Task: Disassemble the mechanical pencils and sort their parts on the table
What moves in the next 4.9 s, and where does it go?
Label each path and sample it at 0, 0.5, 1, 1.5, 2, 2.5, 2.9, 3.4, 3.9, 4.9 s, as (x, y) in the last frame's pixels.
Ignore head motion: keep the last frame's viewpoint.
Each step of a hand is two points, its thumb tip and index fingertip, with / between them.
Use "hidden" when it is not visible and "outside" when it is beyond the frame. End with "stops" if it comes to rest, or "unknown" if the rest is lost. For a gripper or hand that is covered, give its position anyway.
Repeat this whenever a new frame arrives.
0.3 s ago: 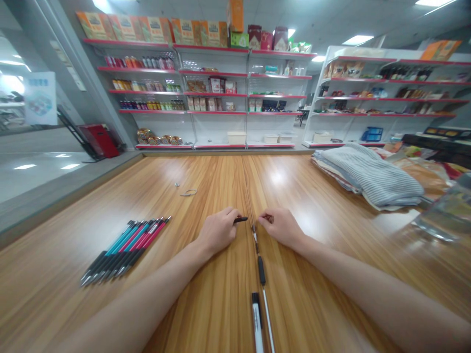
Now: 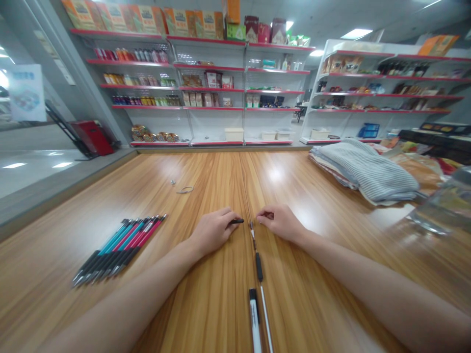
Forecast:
black rubber pencil grip: (238, 221) (242, 231) (242, 231) (242, 231) (242, 231) (242, 232) (242, 231) (243, 231) (243, 231) (241, 227)
left hand: (236, 224)/(239, 223) (240, 231)/(249, 230) (241, 232)/(250, 230) (241, 232)/(250, 230) (240, 232)/(250, 230) (240, 232)/(250, 230) (240, 232)/(251, 229) (240, 232)/(250, 230) (240, 232)/(250, 229) (237, 233)/(243, 231)

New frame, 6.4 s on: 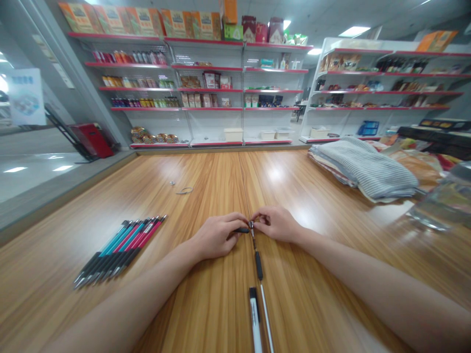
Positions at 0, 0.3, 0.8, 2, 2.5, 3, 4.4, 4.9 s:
black rubber pencil grip: (242, 229) (242, 230) (244, 232) (244, 232) (243, 231) (244, 230) (255, 220) (255, 220)
left hand: (235, 235)/(251, 230) (236, 235)/(251, 230) (238, 234)/(251, 232) (238, 234)/(251, 231) (237, 234)/(251, 231) (237, 233)/(250, 231) (244, 223)/(238, 228) (239, 223)/(237, 230)
right hand: (256, 224)/(254, 222) (256, 224)/(254, 222) (256, 224)/(254, 223) (257, 225)/(254, 224) (257, 225)/(255, 224) (257, 225)/(254, 223) (256, 217)/(266, 229) (252, 220)/(262, 228)

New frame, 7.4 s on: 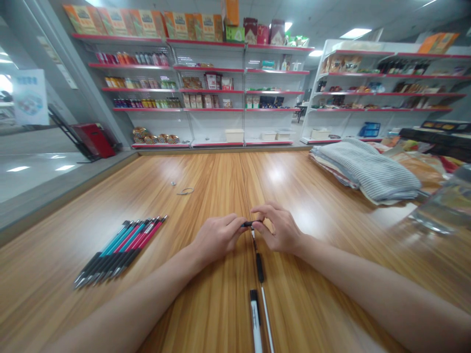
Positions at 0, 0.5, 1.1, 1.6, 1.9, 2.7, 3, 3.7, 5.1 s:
black rubber pencil grip: (249, 224) (248, 223) (248, 221) (251, 219) (253, 218) (254, 218) (264, 211) (264, 206) (274, 261)
left hand: (244, 230)/(243, 228) (244, 230)/(243, 226) (244, 228)/(242, 223) (236, 225)/(239, 230) (240, 225)/(237, 230) (242, 229)/(236, 233) (241, 228)/(236, 233) (241, 228)/(235, 233) (242, 231)/(236, 237)
right hand: (256, 225)/(252, 212) (256, 225)/(251, 211) (257, 223)/(251, 213) (260, 221)/(252, 218) (261, 221)/(251, 217) (258, 221)/(254, 219) (261, 215)/(259, 214) (262, 212)/(261, 203) (280, 253)/(270, 251)

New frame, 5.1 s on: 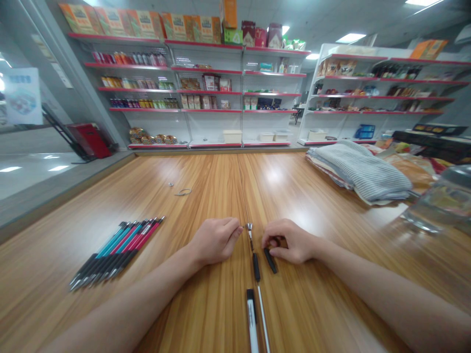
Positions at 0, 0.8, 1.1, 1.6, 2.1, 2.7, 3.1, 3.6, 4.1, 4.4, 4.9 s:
black rubber pencil grip: (271, 261) (263, 266) (262, 265) (267, 271) (268, 270) (273, 270) (269, 266) (267, 264) (262, 264) stops
left hand: (239, 231)/(234, 237) (239, 231)/(234, 237) (239, 231)/(234, 237) (239, 231)/(234, 237) (239, 231)/(234, 237) (239, 232)/(233, 238) (239, 233)/(233, 238) (239, 233)/(234, 239) (248, 260)/(241, 257) (251, 266)/(244, 260) (251, 268)/(240, 262)
right hand: (276, 253)/(267, 251) (272, 258)/(264, 255) (271, 258)/(263, 255) (266, 258)/(264, 256) (279, 275)/(273, 266) (265, 252)/(279, 260) (264, 249)/(280, 258) (276, 263)/(265, 251) (269, 266)/(263, 251) (268, 264)/(264, 251) (265, 264)/(263, 251)

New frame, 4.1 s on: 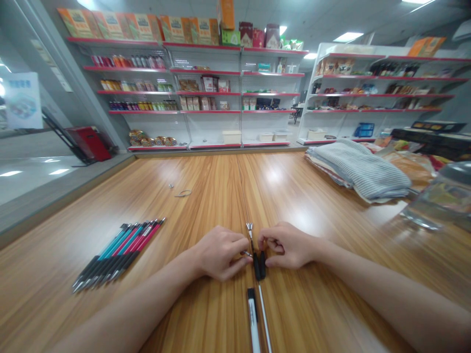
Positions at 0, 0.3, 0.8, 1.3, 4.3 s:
turquoise mechanical pencil body: (243, 254) (246, 259) (247, 260) (246, 260) (276, 215)
right hand: (270, 265)/(264, 251) (269, 264)/(264, 251) (266, 263)/(263, 251) (267, 264)/(264, 253) (266, 228)/(268, 234)

